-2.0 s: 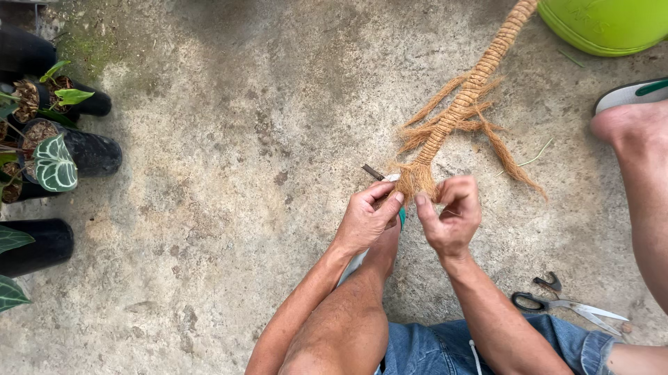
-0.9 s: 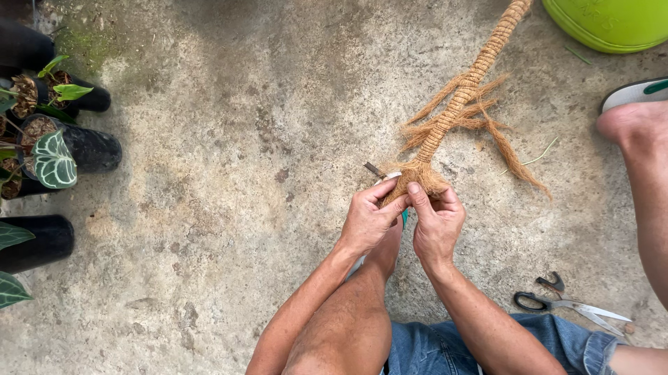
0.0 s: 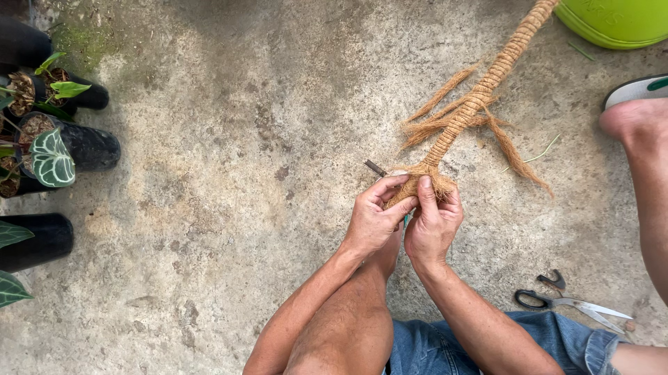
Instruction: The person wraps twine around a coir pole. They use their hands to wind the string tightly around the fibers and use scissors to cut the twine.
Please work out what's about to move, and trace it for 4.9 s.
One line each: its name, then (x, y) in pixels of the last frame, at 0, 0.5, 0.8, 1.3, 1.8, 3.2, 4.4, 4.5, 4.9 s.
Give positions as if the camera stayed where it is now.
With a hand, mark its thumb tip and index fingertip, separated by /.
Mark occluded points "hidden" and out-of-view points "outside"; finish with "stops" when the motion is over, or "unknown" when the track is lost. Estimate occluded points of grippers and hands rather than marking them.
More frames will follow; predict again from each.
coir-wrapped pole: (458, 122) (435, 118) (410, 115) (401, 116) (399, 116) (413, 118) (423, 119) (428, 122) (431, 124)
left hand: (415, 199)/(411, 175) (388, 185)/(401, 173) (376, 180)/(384, 169) (369, 179)/(376, 181) (368, 179)/(374, 173) (373, 182)/(387, 181) (390, 184)/(397, 179) (396, 185)/(404, 181) (401, 192)/(404, 182)
right hand: (428, 182)/(427, 176) (416, 182)/(417, 172) (446, 184)/(438, 186) (401, 192)/(399, 190) (393, 183)/(396, 174) (396, 199)/(417, 181) (402, 195)/(409, 185) (400, 190)/(408, 181) (410, 186)/(412, 177)

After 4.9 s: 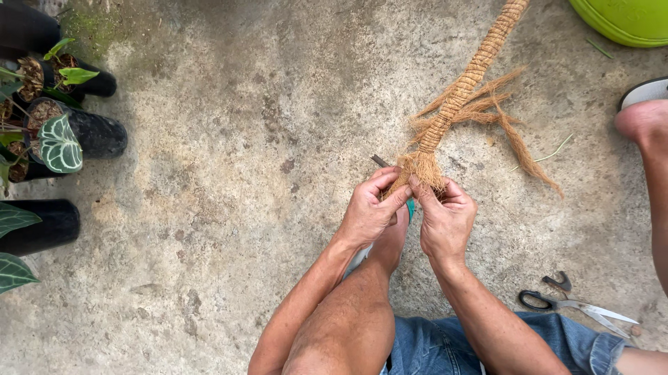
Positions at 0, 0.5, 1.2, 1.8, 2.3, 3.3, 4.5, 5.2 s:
left hand: (409, 188)/(411, 178) (399, 181)/(411, 180) (405, 182)/(412, 182) (404, 184)/(407, 166) stops
right hand: (417, 182)/(420, 173) (419, 183)/(421, 177) (405, 191)/(412, 160) (414, 186)/(413, 163) (428, 177)/(434, 169) (409, 219)/(403, 205) (438, 187)/(432, 178) (422, 194)/(417, 188)

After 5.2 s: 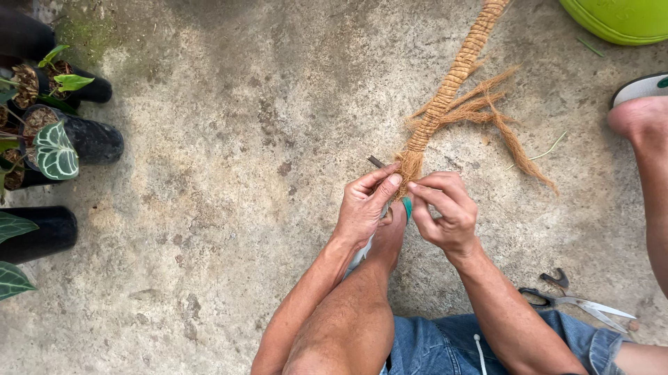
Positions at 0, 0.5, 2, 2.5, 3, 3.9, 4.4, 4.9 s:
coir-wrapped pole: (431, 118) (458, 126) (407, 116) (445, 121) (449, 119) (421, 116) stops
left hand: (395, 179)/(402, 166) (406, 191)/(411, 180) (367, 176)/(377, 164) (390, 182)/(397, 176) (393, 183)/(395, 173) (390, 168)/(398, 148) (391, 170)/(398, 152) (403, 175)/(382, 132)
right hand: (418, 194)/(413, 189) (437, 167)/(430, 122) (415, 194)/(407, 193) (414, 156)/(391, 152) (410, 173)/(413, 147) (402, 162)/(403, 148) (409, 152)/(418, 120) (371, 195)/(377, 155)

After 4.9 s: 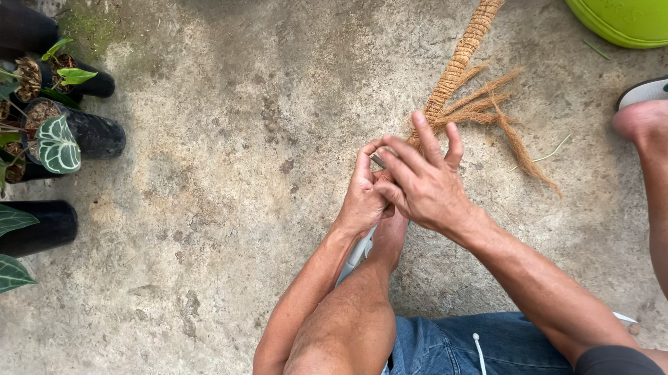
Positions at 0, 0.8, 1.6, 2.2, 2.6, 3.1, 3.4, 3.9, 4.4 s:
coir-wrapped pole: (427, 114) (409, 114) (406, 112) (416, 113) (417, 113) (421, 116) (425, 116) (432, 119) (447, 123)
left hand: (407, 171)/(387, 127) (383, 162)/(389, 141) (376, 160)/(386, 139) (388, 161)/(397, 141) (389, 162)/(396, 141) (396, 166)/(401, 143) (396, 172)/(401, 148) (400, 175)/(406, 152) (406, 181)/(413, 158)
right hand: (374, 189)/(381, 151) (393, 187)/(390, 178) (407, 173)/(401, 160) (411, 174)/(417, 154) (408, 177)/(411, 157) (403, 182)/(403, 173) (397, 190)/(398, 177) (448, 161)/(442, 157) (441, 152)/(439, 156)

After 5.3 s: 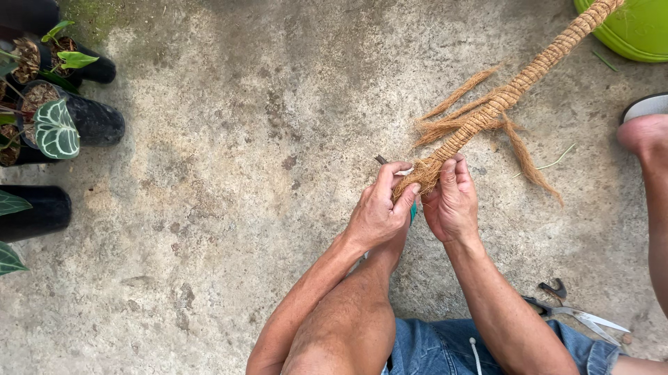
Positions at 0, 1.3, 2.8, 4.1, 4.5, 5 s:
coir-wrapped pole: (470, 127) (468, 130) (441, 122) (456, 121) stops
left hand: (417, 187)/(409, 164) (417, 195)/(399, 173) (393, 182)/(408, 182) (404, 186)/(414, 174) (406, 184)/(415, 174) (406, 183)/(408, 172)
right hand: (451, 163)/(445, 154) (417, 175)/(427, 157) (425, 184)/(425, 171) (413, 183)/(411, 162) (416, 177)/(412, 163) (417, 178)/(414, 166)

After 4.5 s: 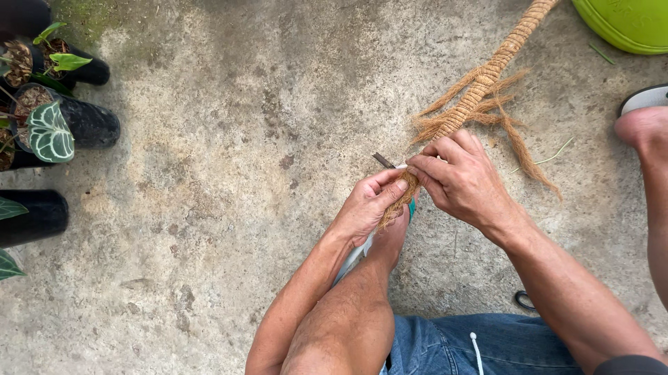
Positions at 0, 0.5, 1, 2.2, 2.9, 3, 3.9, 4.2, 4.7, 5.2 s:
coir-wrapped pole: (455, 119) (455, 119) (462, 122) (452, 123) (453, 123) (457, 122) (450, 122) (440, 121) stops
left hand: (405, 183)/(414, 172) (405, 181)/(407, 170) (410, 184)/(409, 174) (404, 179)/(410, 168) (402, 180)/(408, 176) (404, 179)/(409, 176) (398, 174)/(404, 181) (399, 173)/(401, 174) stops
right hand: (414, 175)/(411, 162) (416, 176)/(412, 164) (421, 185)/(414, 172) (433, 185)/(420, 173) (429, 182)/(428, 166) (427, 184)/(425, 156) (428, 189)/(415, 172) (422, 188)/(415, 174) (434, 161)/(433, 139) (437, 173)/(440, 158)

